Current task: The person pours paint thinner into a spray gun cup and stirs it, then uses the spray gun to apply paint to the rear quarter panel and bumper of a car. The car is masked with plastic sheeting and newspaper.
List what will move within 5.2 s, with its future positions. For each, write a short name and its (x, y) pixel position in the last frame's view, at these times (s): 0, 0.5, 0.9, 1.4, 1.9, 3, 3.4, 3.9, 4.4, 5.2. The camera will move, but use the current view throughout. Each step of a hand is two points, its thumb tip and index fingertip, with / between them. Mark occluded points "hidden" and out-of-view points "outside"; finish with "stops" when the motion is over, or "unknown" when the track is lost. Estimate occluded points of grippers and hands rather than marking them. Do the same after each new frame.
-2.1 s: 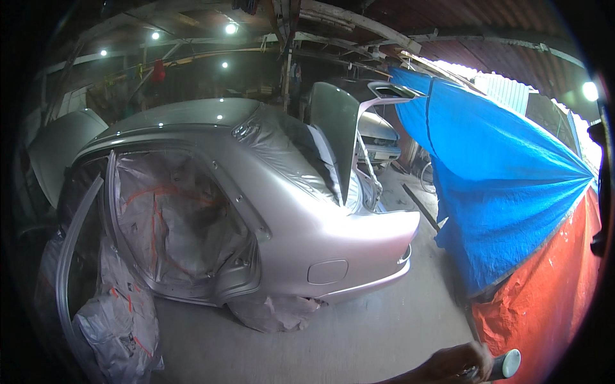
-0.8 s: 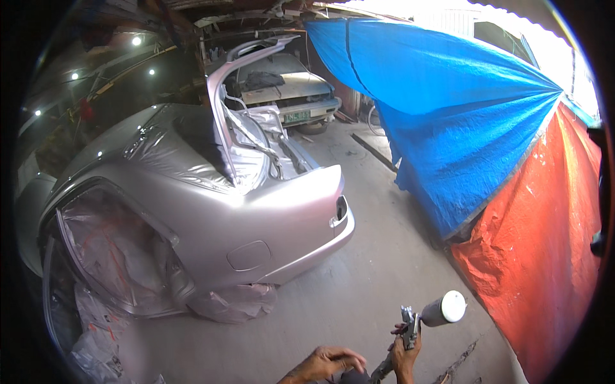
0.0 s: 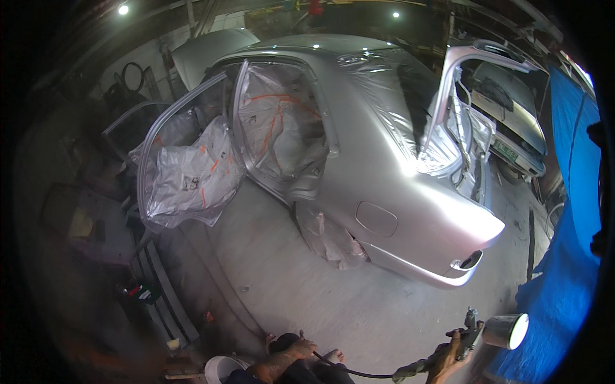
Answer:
metal spray gun with cup: (479, 332) (465, 290) (359, 240) (271, 217) (267, 208) (267, 194) (256, 186) (279, 211) (274, 205) (274, 173)
black air hose: (352, 372) (367, 365) (304, 346) (262, 333) (252, 300) (260, 257) (255, 254) (255, 268) (255, 264) (261, 252)
left hand: (312, 354)/(312, 351) (255, 343)/(255, 339) (232, 337)/(231, 335) (206, 325)/(207, 323) (207, 305)/(207, 303) (226, 261)/(227, 260) (224, 259)/(224, 260) stops
right hand: (459, 333)/(456, 333) (441, 301)/(445, 297) (337, 256)/(341, 252) (258, 226)/(265, 217) (259, 214)/(264, 208) (261, 200)/(263, 196) (251, 193)/(256, 188) (271, 216)/(277, 212) (266, 209)/(271, 205) (265, 178)/(269, 178)

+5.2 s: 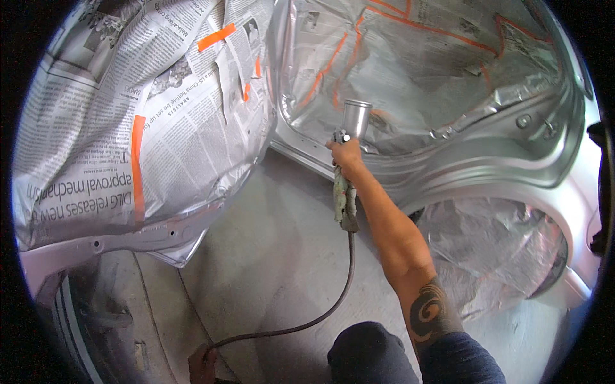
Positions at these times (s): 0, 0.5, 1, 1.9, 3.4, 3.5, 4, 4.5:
metal spray gun with cup: (348, 134) (418, 150) (391, 135) (415, 187) (354, 135) (344, 128) (360, 127) (481, 54)
black air hose: (315, 322) (330, 343) (331, 349) (312, 350) outside outside (411, 331) (585, 132)
left hand: (215, 351)/(212, 344) (222, 349)/(220, 344) (225, 349)/(223, 345) (255, 341)/(252, 335) (379, 147)/(370, 160) (358, 132)/(355, 151) (370, 130)/(367, 160) (500, 52)/(501, 93)
right hand: (326, 143)/(334, 146) (395, 158)/(403, 158) (370, 150)/(379, 152) (391, 216)/(408, 196) (482, 325)/(460, 262) (468, 374)/(457, 348) outside outside

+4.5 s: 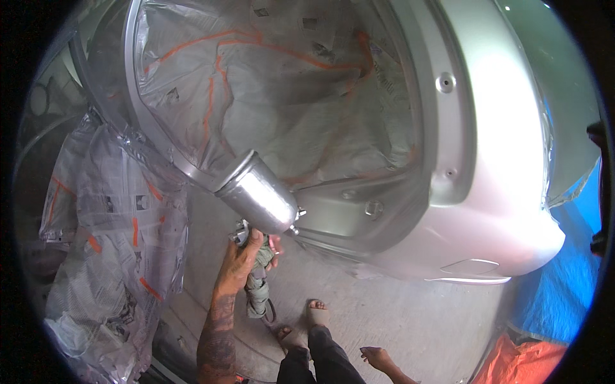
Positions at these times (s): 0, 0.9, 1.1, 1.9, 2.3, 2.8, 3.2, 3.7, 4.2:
metal spray gun with cup: (252, 219) (282, 248) (275, 233) (243, 245) (264, 276) (291, 289) (276, 232) (295, 271) (298, 270)
black air hose: (272, 317) (276, 362) (266, 346) (283, 325) (275, 357) (284, 369) (263, 350) (267, 358) (270, 365)
left hand: (260, 226)/(271, 239) (285, 257)/(293, 265) (278, 243)/(283, 252) (248, 250)/(256, 257) (271, 282)/(276, 288) (301, 296)/(306, 297) (280, 244)/(281, 251) (298, 280)/(296, 281) (307, 279)/(305, 283)
right hand: (362, 351)/(361, 351) (368, 365)/(366, 366) (366, 366)/(364, 367) (376, 382)/(374, 382) (367, 382)/(364, 382) (366, 380)/(364, 381) (366, 378)/(363, 379) (367, 377)/(364, 378) (365, 383)/(362, 382)

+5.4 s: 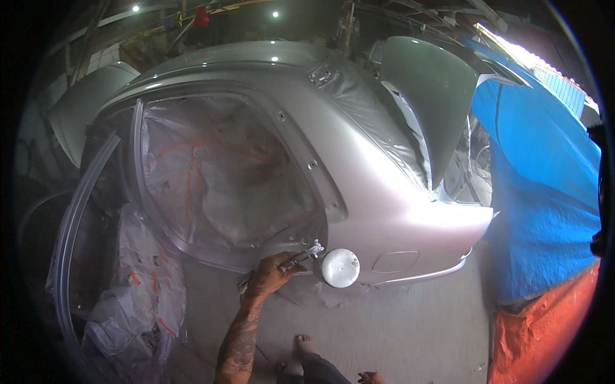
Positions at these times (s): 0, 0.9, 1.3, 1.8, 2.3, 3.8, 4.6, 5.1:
metal spray gun with cup: (313, 257) (298, 248) (259, 178) (217, 145) (293, 216) (288, 238) (283, 282) (267, 282)
black air hose: (264, 355) (259, 352) (253, 328) (240, 299) (253, 333) (264, 340) hidden hidden
left hand: (303, 268)/(297, 254) (289, 256)/(282, 245) (257, 188)/(251, 183) (223, 150)/(223, 152) (281, 230)/(276, 220) (286, 244)/(285, 247) (292, 287)/(299, 292) (273, 285)/(280, 290)
right hand: (359, 372)/(357, 375) (357, 366)/(356, 369) (357, 367)/(356, 369) (355, 362)/(354, 364) (355, 369)/(354, 373) (357, 372)/(355, 376) (357, 381)/(356, 383) outside

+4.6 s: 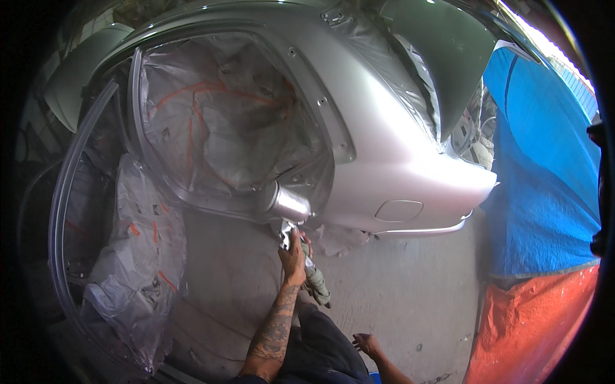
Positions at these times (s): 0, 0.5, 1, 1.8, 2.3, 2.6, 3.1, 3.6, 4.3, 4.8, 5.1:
metal spray gun with cup: (286, 224) (269, 225) (274, 194) (245, 227) (280, 267) (284, 245) (299, 151) (312, 162) (313, 164) (260, 87) (214, 68)
black air hose: hidden hidden (281, 271) (259, 285) (246, 293) (218, 294) (270, 282) (245, 263) (237, 253) (241, 221) (236, 212)
left hand: (295, 229)/(302, 235) (275, 229)/(281, 233) (279, 196)/(291, 202) (251, 235)/(253, 238) (295, 286)/(286, 276) (294, 292)/(260, 253) (255, 317)/(252, 312) (242, 332)/(246, 335) (233, 320)/(236, 324) (241, 293)/(245, 296) (242, 283)/(246, 287)
right hand: (354, 334)/(352, 337) (359, 343)/(358, 346) (358, 340)/(356, 344) (346, 324)/(347, 322) (272, 296)/(281, 269) (269, 274)/(275, 253) (274, 157)/(275, 159) (291, 162)/(305, 157) (293, 161)/(301, 161) (244, 99)/(248, 87) (201, 82)/(206, 66)

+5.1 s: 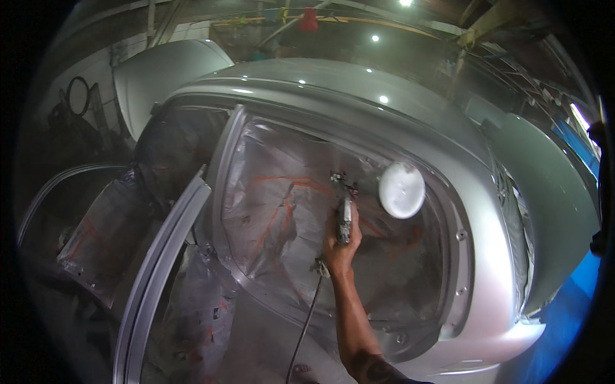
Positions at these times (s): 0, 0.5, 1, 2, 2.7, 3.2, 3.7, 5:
metal spray gun with cup: (356, 204) (270, 156) (271, 119) (444, 257) (276, 168) (299, 281) (301, 357) (267, 329)
black air hose: (304, 331) (291, 312) (273, 319) (285, 354) (318, 348) outside outside outside
right hand: (333, 215)/(346, 198) (257, 173)/(265, 153) (251, 133)/(266, 125) (420, 259)/(421, 254) (266, 190)/(269, 183) (289, 301)/(289, 291) (292, 370)/(293, 359) (262, 338)/(261, 330)

